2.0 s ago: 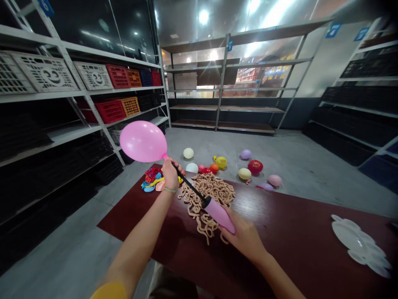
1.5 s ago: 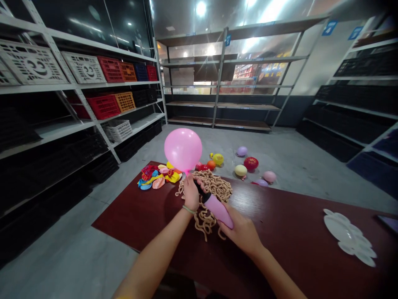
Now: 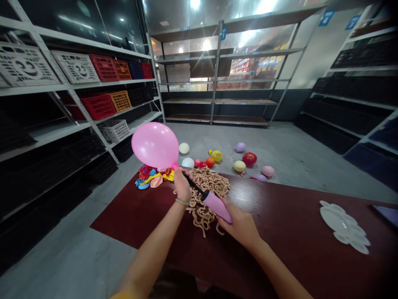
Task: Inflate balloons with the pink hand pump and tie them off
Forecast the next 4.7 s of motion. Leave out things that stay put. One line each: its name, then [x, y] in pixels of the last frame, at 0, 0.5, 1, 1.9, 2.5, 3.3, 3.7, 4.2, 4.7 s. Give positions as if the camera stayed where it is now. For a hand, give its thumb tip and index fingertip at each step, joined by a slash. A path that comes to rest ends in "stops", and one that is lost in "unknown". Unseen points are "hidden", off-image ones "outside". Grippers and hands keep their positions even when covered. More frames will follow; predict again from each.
pink balloon: [155, 145] [165, 150] [155, 149] [179, 147] [239, 161] [261, 188] [268, 193] [257, 193] [255, 189]
pink hand pump: [215, 204] [212, 202] [215, 185] [198, 184] [204, 195] stops
left hand: [182, 166]/[185, 171] [180, 168]/[183, 173] [166, 171]/[170, 174] [177, 176]/[180, 183] [212, 188]/[210, 193] [218, 194]/[216, 203] [222, 195]/[221, 198] [222, 203]/[213, 203] [212, 200]/[211, 202]
right hand: [221, 215]/[219, 198] [220, 214]/[219, 197] [228, 197]/[226, 183] [216, 191]/[213, 176] [218, 188]/[206, 178] [230, 197]/[224, 194] [232, 199]/[227, 196] [227, 201]/[220, 198] [225, 200]/[218, 197]

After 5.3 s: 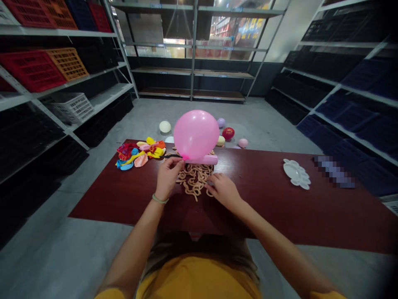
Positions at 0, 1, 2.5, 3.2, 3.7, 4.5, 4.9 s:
pink balloon: [196, 135] [225, 144] [226, 174] [219, 163] [215, 155] [218, 170] [225, 182]
short beige cord: hidden [193, 138] [198, 155] [200, 157] [206, 158] [206, 165] [205, 164]
left hand: [184, 161]/[184, 161] [198, 163]/[199, 163] [198, 157]/[196, 161] [200, 156]/[199, 159] [198, 157]/[198, 161] [204, 171]/[205, 169] [209, 170]/[203, 177]
right hand: [206, 183]/[207, 182] [206, 138]/[205, 141] [209, 157]/[204, 162] [205, 166]/[206, 166] [218, 168]/[217, 172] [219, 161]/[218, 166] [211, 160]/[210, 168]

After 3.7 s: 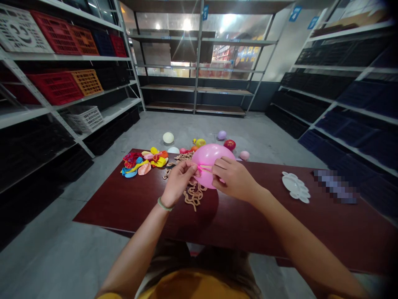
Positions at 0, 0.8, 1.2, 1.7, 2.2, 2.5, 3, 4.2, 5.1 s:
pink balloon: [213, 164] [215, 179] [222, 189] [220, 190] [226, 196] [218, 185] [209, 167] [206, 176] [194, 144]
short beige cord: [205, 167] [205, 173] [203, 172] [202, 174] [198, 175] [198, 173] [197, 171] [197, 179] [195, 177]
left hand: [198, 166]/[197, 170] [203, 179]/[204, 177] [207, 178]/[202, 184] [211, 181]/[198, 188] [203, 174]/[201, 186] [200, 172]/[201, 182] [196, 172]/[195, 178] [198, 176]/[193, 177] [192, 177]/[192, 176]
right hand: [216, 176]/[214, 180] [216, 170]/[215, 174] [209, 169]/[208, 176] [198, 166]/[208, 173] [200, 164]/[201, 172] [206, 164]/[200, 167] [210, 172]/[205, 176] [201, 174]/[202, 177] [201, 175]/[198, 174]

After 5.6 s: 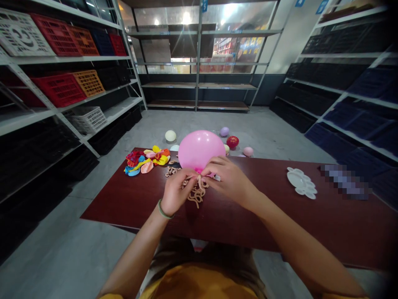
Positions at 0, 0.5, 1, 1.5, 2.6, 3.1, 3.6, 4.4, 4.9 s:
pink balloon: [201, 153] [206, 159] [209, 159] [210, 165] [212, 150] [215, 149] [212, 145] [226, 154] [226, 154]
short beige cord: [200, 179] [199, 177] [202, 174] [202, 175] [209, 181] hidden hidden hidden hidden
left hand: [196, 178]/[197, 177] [195, 175]/[195, 173] [195, 173]/[194, 174] [197, 174]/[197, 177] [208, 179]/[208, 182] [198, 169]/[198, 160] [209, 146]/[197, 128] [182, 144]/[184, 145] [145, 158]/[149, 160]
right hand: [202, 177]/[203, 179] [208, 173]/[208, 179] [214, 175]/[213, 181] [211, 177]/[206, 180] [238, 159]/[230, 145] [239, 156]/[241, 142] [229, 146]/[240, 131] [208, 146]/[206, 146] [164, 156]/[160, 155]

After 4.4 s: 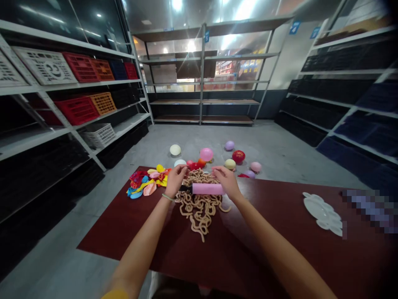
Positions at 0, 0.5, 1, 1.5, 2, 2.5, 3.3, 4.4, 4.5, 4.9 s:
pink hand pump: [205, 189] [205, 189] [205, 189] [205, 189] [205, 189] [200, 189] [212, 198] [207, 200] [207, 201] [199, 205]
red balloon with gold print: hidden hidden hidden [176, 187] [197, 191] [172, 186] [174, 179] [179, 180] [177, 179] [167, 182]
left hand: [186, 167]/[188, 167] [149, 180]/[152, 182] [148, 179]/[151, 180] [164, 180]/[174, 181] [199, 204]/[202, 207] [174, 185]/[176, 185] [177, 178]/[178, 176] [183, 179]/[183, 176] [181, 178]/[184, 178] [169, 177]/[174, 181]
right hand: [214, 170]/[211, 170] [168, 178]/[164, 177] [160, 173]/[158, 174] [175, 175]/[172, 175] [199, 180]/[193, 179] [204, 196]/[196, 186] [218, 206]/[211, 191] [212, 209]/[207, 191] [211, 209]/[207, 191] [204, 214]/[202, 196]

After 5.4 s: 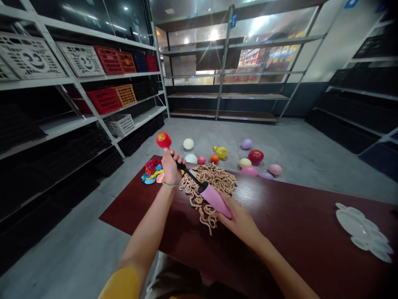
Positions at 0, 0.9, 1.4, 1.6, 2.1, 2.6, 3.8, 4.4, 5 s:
red balloon with gold print: [164, 140] [183, 162] [177, 156] [168, 138] [184, 142] [178, 144] [171, 153] [176, 155] [181, 156]
left hand: [166, 146]/[173, 154] [191, 157]/[198, 165] [185, 154]/[189, 159] [175, 142]/[180, 148] [192, 151]/[194, 158] [189, 156]/[190, 161] [179, 164]/[179, 167] unknown

